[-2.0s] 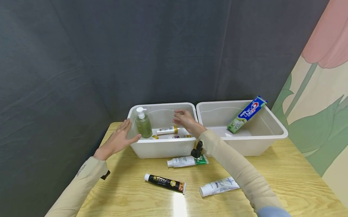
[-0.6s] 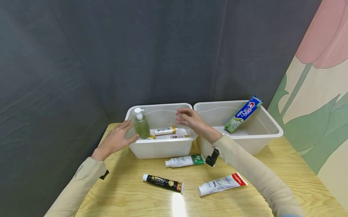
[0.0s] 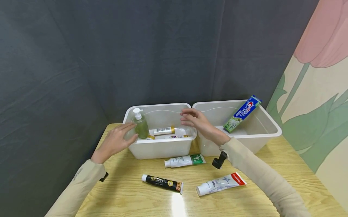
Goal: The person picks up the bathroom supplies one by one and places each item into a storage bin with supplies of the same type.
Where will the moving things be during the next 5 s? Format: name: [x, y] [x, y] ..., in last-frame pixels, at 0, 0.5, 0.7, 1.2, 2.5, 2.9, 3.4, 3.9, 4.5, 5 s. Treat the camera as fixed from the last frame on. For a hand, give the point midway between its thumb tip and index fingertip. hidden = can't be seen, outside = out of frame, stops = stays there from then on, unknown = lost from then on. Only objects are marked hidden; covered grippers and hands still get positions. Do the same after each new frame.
left hand: [141, 130] [144, 131] [145, 132] [150, 133] [154, 141] [155, 146] [158, 152] [158, 160] [160, 168] [161, 173]
right hand: [187, 113] [195, 113] [198, 113] [207, 113] [231, 114] [240, 116] [248, 117] [255, 120] [262, 121] [265, 122]

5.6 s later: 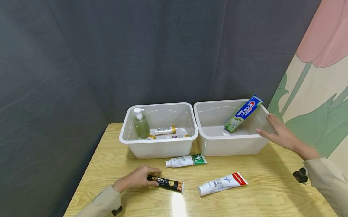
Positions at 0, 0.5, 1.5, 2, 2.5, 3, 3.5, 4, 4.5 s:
black toothpaste tube: [164, 183] [164, 183] [165, 178] [170, 171] [173, 163] [180, 158] [186, 152] [192, 141] [201, 130]
left hand: [164, 179] [165, 182] [166, 179] [170, 172] [173, 165] [179, 160] [185, 154] [191, 142] [199, 132]

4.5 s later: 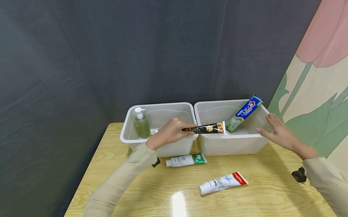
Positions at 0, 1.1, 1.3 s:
black toothpaste tube: [201, 130] [224, 115] [227, 114]
left hand: [200, 131] [221, 115] [224, 114]

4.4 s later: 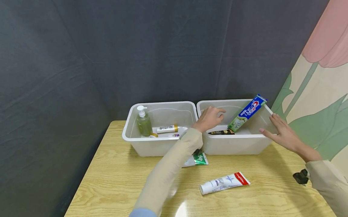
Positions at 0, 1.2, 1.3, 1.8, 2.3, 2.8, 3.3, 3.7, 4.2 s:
left hand: [228, 113] [229, 115] [230, 116] [233, 120] [235, 125] [239, 135] [237, 147] [234, 156] [232, 163]

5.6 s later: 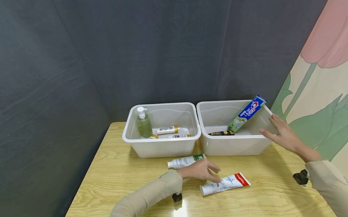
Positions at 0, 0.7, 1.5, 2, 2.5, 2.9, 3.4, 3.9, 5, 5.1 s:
white and red Colgate toothpaste tube: [225, 184] [225, 184] [225, 185] [224, 182] [224, 176] [228, 169] [231, 162] [234, 152] [236, 125] [236, 124]
left hand: [224, 176] [225, 182] [225, 183] [223, 180] [224, 174] [227, 167] [229, 160] [230, 150] [233, 123] [233, 121]

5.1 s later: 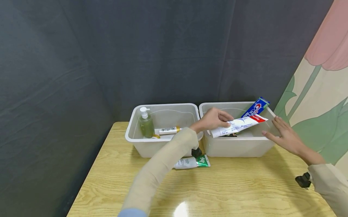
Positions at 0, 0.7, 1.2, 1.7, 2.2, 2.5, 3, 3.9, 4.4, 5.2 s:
white and red Colgate toothpaste tube: [239, 125] [234, 118] [230, 119] [228, 127] [227, 136] stops
left hand: [236, 123] [230, 117] [228, 119] [227, 119] [228, 119] [228, 119] [229, 119] [229, 118] [228, 119] [224, 120]

